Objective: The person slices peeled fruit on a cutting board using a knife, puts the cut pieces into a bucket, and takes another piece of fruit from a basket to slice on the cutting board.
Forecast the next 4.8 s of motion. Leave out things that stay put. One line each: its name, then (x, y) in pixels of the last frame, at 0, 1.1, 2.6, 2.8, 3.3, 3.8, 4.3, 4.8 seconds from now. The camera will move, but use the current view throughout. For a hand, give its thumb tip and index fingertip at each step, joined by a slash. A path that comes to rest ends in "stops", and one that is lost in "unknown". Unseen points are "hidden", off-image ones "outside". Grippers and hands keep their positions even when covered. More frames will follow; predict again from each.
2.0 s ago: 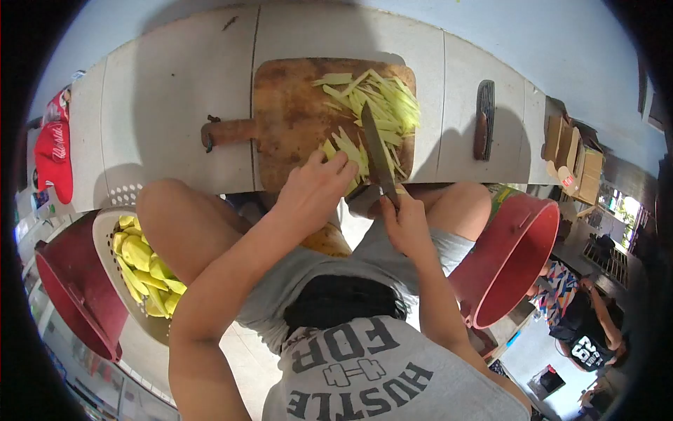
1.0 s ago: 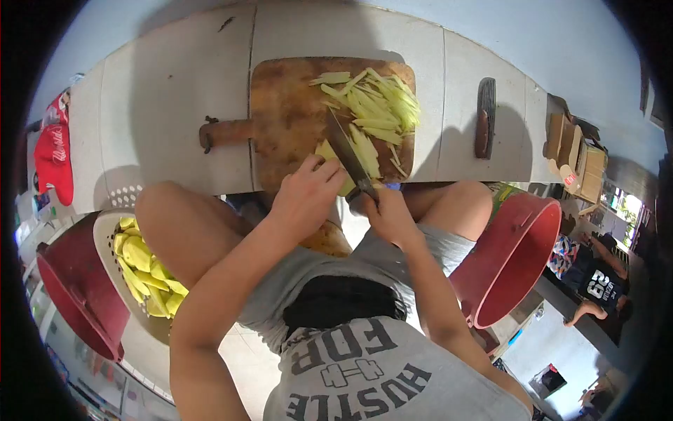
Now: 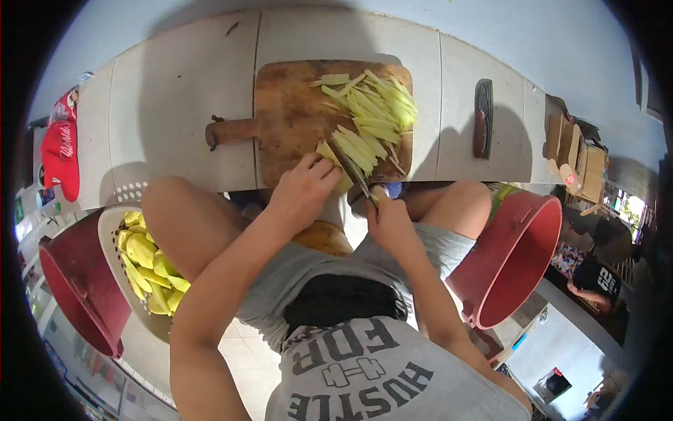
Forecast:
kitchen knife with red handle: (352, 172) (354, 187) (384, 128) (373, 148) (352, 179) (354, 186) (345, 178) (351, 179)
right hand: (368, 203)/(372, 200) (369, 219)/(375, 217) (370, 169)/(382, 160) (370, 186)/(380, 177) (364, 215)/(373, 211) (366, 216)/(378, 215) (353, 202)/(360, 198) (364, 206)/(369, 203)

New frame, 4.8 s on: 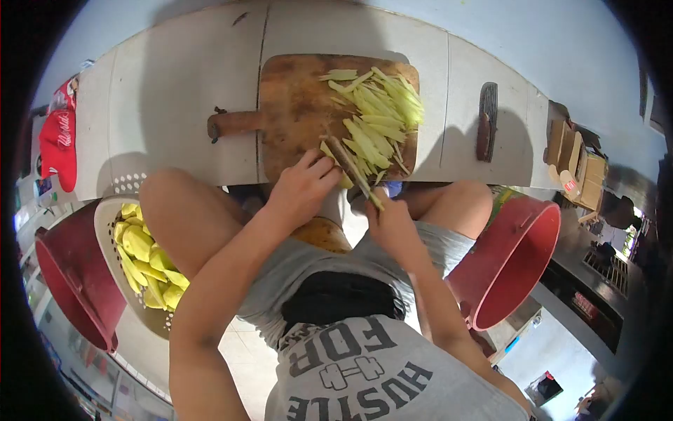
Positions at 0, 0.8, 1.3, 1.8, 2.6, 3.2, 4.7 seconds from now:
kitchen knife with red handle: (354, 177) (362, 176) (342, 173) (384, 108) (366, 101) (381, 102) (373, 91)
pile of thin fruit strips: (383, 112) (383, 112) (383, 112) (383, 112) (380, 103) (377, 104) (371, 102)
right hand: (367, 205)/(371, 201) (367, 201)/(371, 196) (354, 200)/(356, 195) (372, 157)/(383, 147) (356, 137)/(377, 122) (359, 153)/(388, 133) (356, 140)/(379, 124)

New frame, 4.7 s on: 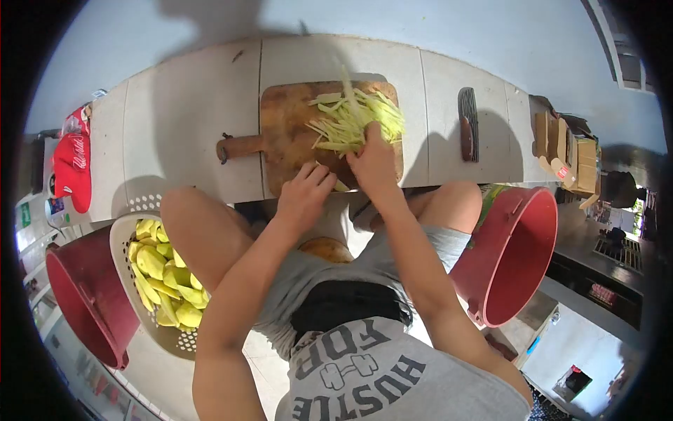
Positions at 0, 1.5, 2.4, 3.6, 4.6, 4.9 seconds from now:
kitchen knife with red handle: (355, 108) (332, 159) (329, 165) (335, 146) (331, 157) (330, 168)
peeled yellow-green fruit piece: (338, 184) (324, 163) stops
left hand: (322, 191)/(331, 179) (311, 171)/(317, 162) (305, 178)/(316, 164) (310, 172)/(315, 160) (306, 173)/(315, 161) (305, 174)/(314, 163)
right hand: (345, 152)/(363, 135) (340, 191)/(353, 173) (341, 189)/(345, 185) (349, 174)/(360, 172) (344, 188)/(350, 184) (345, 199)/(352, 195)

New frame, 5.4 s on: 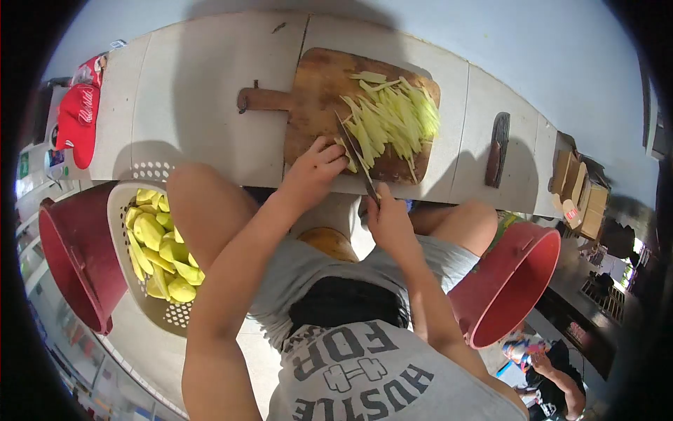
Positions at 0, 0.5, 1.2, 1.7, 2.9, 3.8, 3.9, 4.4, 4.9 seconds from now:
kitchen knife with red handle: (359, 161) (351, 160) (349, 156) (347, 166) (398, 158) (409, 184) (415, 185) (461, 121) (451, 133)
left hand: (332, 171)/(346, 161) (332, 175)/(346, 165) (332, 174)/(341, 165) (329, 168)/(339, 160) (335, 153)/(339, 143) (356, 152)/(398, 132) (353, 150)/(389, 118) (357, 176)/(352, 118) (366, 162)/(361, 108)
right hand: (367, 198)/(374, 195) (362, 194)/(369, 190) (360, 196)/(368, 192) (356, 195)/(363, 192) (393, 194)/(408, 190) (420, 234)/(434, 229) (427, 237)/(441, 232) (457, 154)/(468, 150) (448, 145)/(460, 119)

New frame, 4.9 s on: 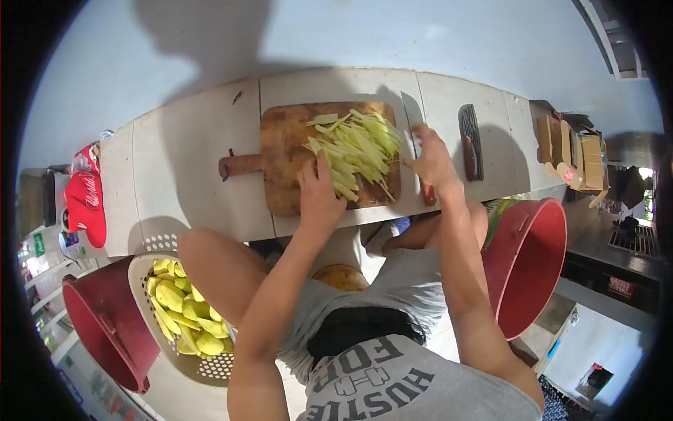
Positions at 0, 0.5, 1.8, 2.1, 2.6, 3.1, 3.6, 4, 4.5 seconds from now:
pile of thin fruit strips: (355, 145) (353, 148) (523, 206) (537, 254) hidden hidden hidden hidden hidden
small bunch of thin fruit strips: hidden hidden (372, 156) (372, 156) (372, 156) (350, 154) (343, 159) (347, 163) (343, 165)
left hand: (340, 196)/(319, 151) (351, 183)/(331, 139) (520, 224)/(548, 190) (533, 266)/(555, 241) (437, 167)/(438, 147) (327, 130)/(328, 105) (320, 165)/(318, 127) (331, 193)/(319, 146) (349, 179)/(333, 146)
right hand: (413, 157)/(416, 129) (378, 162)/(361, 113) (520, 241)/(548, 179) (529, 271)/(548, 238) (504, 234)/(513, 210) (375, 186)/(384, 159) (366, 131)/(360, 106) (369, 170)/(359, 135) (353, 172)/(340, 146)

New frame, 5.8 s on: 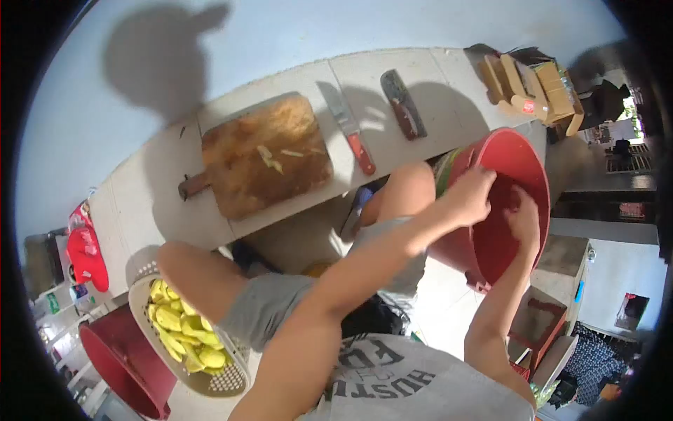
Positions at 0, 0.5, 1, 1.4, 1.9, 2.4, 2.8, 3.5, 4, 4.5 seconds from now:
few small fruit scraps: (271, 159) (267, 160) (269, 161) (261, 169) (270, 208) hidden hidden hidden hidden hidden
left hand: (486, 202)/(491, 180) (264, 169)/(255, 143) (235, 169)/(225, 139) (263, 200)/(266, 201) (277, 206)/(285, 196) (485, 213)/(497, 196) (490, 190)/(492, 185) (388, 189)/(415, 179) (172, 318)/(172, 303) (180, 314)/(176, 318)
right hand: (509, 211)/(511, 190) (312, 165)/(309, 140) (270, 170)/(267, 140) (268, 175)/(258, 166) (281, 213)/(268, 208) (486, 212)/(491, 188) (502, 224)/(510, 211) (469, 210)/(469, 206) (325, 168)/(325, 166) (296, 181)/(307, 180)

